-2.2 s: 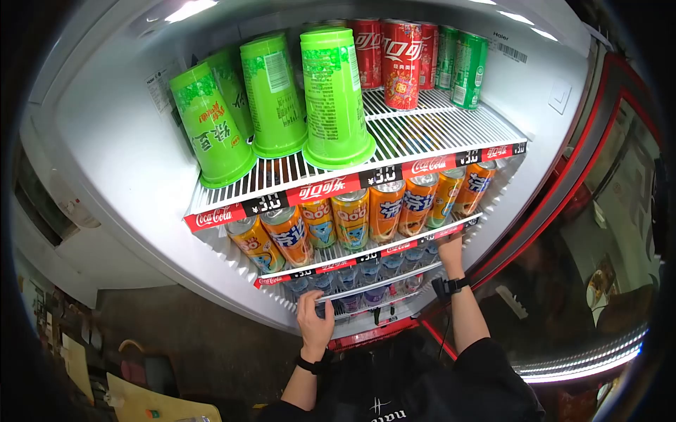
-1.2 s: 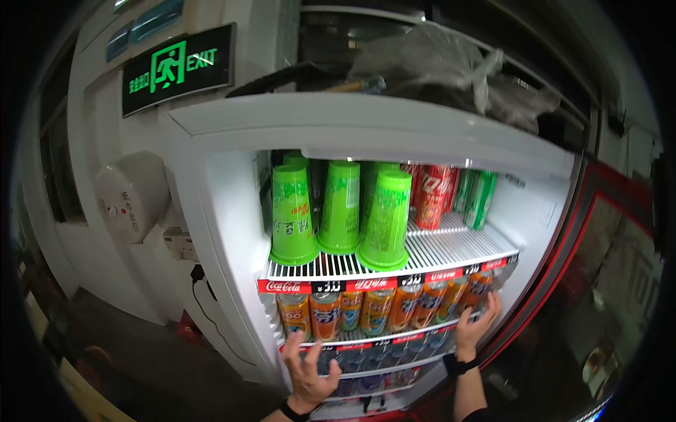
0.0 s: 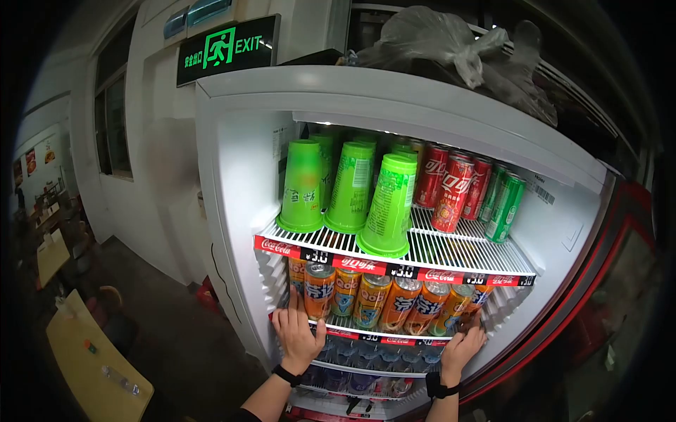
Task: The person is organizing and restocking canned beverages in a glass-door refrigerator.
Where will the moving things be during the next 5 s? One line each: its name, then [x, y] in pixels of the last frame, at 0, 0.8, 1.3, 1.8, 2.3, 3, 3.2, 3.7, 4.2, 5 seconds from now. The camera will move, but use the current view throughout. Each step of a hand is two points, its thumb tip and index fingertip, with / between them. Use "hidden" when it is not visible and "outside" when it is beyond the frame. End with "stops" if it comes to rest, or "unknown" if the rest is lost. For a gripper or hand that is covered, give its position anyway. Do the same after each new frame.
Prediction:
orange Fanta can: [319, 291] [319, 291] [319, 291] [319, 291] [319, 291] [323, 289] [326, 288] [330, 285] stops
left hand: [321, 321]/[300, 298] [319, 319]/[304, 307] [320, 319]/[300, 313] [319, 319]/[299, 313] [321, 306]/[294, 291] [315, 290]/[304, 290] [320, 291]/[311, 296] [329, 294]/[320, 297] [328, 293]/[321, 299] [331, 296]/[316, 309]
right hand: [462, 334]/[482, 310] [461, 335]/[479, 310] [461, 334]/[481, 309] [461, 335]/[476, 311] [460, 333]/[461, 332] [458, 333]/[459, 334] [458, 333]/[459, 334] [459, 332]/[458, 334] [453, 335]/[459, 334] [433, 331]/[437, 323]

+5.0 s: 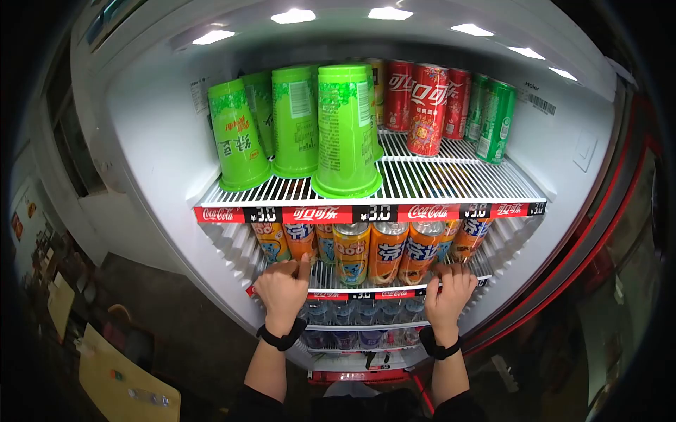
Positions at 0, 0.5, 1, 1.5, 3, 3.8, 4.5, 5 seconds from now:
left hand: [307, 256]/[295, 274] [305, 259]/[296, 274] [302, 260]/[295, 275] [301, 259]/[296, 273] [331, 253]/[330, 268] [331, 255]/[327, 264] stops
right hand: [434, 278]/[437, 268] [432, 279]/[435, 277] [430, 283]/[436, 283] [430, 281]/[438, 284] [432, 280]/[438, 283] [431, 284]/[439, 285] [430, 290]/[439, 283] [431, 292]/[439, 284]

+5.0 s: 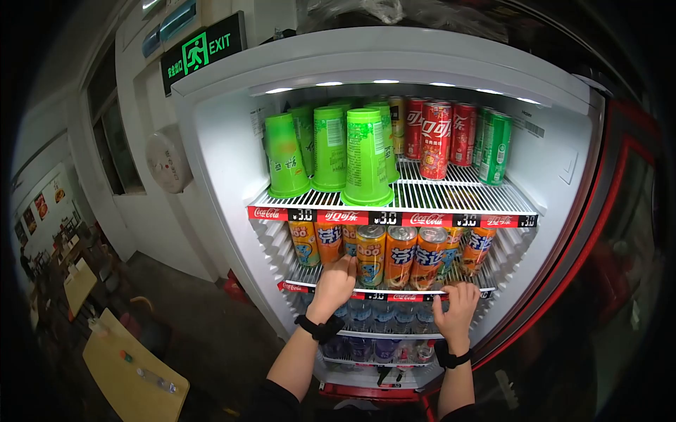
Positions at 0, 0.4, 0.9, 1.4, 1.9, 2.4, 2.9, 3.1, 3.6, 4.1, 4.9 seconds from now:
yellow Qoo can: [370, 255] [370, 255] [370, 255] [377, 253] [379, 250] stops
left hand: [354, 259]/[351, 266] [352, 257]/[350, 269] [358, 259]/[353, 267] [370, 268]/[360, 272] [370, 277]/[366, 269] [359, 281]/[374, 263] [363, 280]/[371, 273] [362, 281]/[370, 274] [361, 279]/[369, 272] [362, 281]/[358, 262] [365, 277]/[359, 266]
right hand: [437, 298]/[445, 291] [437, 299]/[446, 291] [436, 301]/[445, 292] [437, 301]/[445, 292] [434, 296]/[444, 292] [438, 287]/[445, 287] [428, 290]/[435, 289] [427, 287]/[434, 286] [429, 286]/[430, 279] [427, 287]/[426, 284] [402, 297]/[414, 295]

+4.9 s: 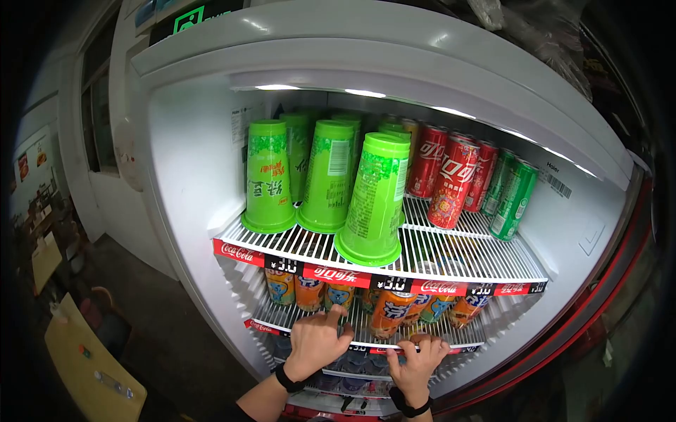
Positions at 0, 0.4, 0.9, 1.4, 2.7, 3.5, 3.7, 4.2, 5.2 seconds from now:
right hand: [386, 349]/[400, 347] [385, 351]/[400, 347] [384, 350]/[401, 346] [384, 349]/[401, 346] [386, 349]/[401, 343] [389, 350]/[401, 344] [390, 349]/[401, 343] [391, 350]/[402, 343] [371, 350]/[378, 336]

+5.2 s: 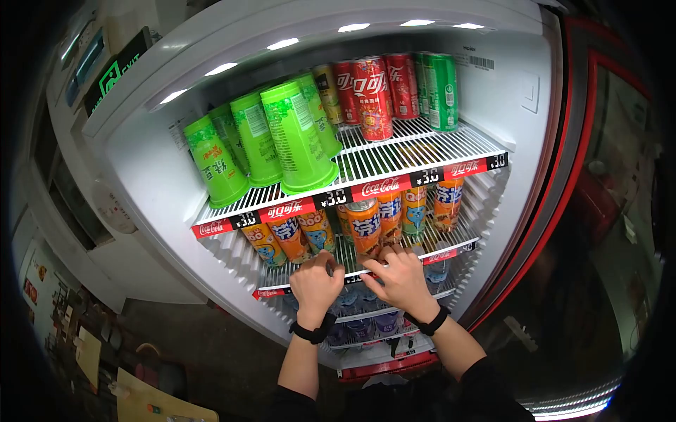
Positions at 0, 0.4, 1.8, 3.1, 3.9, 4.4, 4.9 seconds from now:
orange Fanta can: [365, 229] [369, 228] [377, 221] stops
left hand: [333, 264]/[330, 264] [334, 264]/[331, 265] [333, 266]/[330, 266] [277, 247]/[259, 237] [268, 240]/[242, 227] [272, 241]/[242, 229] [274, 244]/[246, 236]
right hand: [365, 277]/[365, 261] [364, 267]/[367, 258] [369, 264]/[371, 250] stops

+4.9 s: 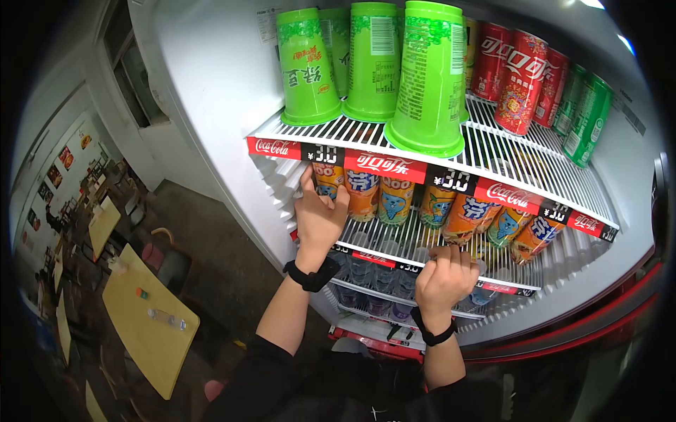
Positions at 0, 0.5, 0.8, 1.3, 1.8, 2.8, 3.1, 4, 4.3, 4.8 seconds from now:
yellow Qoo can: [327, 184] [330, 182] [333, 180] [337, 179] [338, 180] [340, 184] [340, 188] [349, 207] stops
left hand: [340, 189]/[311, 168] [341, 194]/[319, 172] [341, 193]/[319, 176] [346, 197]/[326, 178] [349, 197]/[326, 178] [354, 199]/[323, 179] [351, 206]/[322, 180] [360, 169]/[347, 177] [371, 162]/[376, 143] [370, 158]/[371, 146]

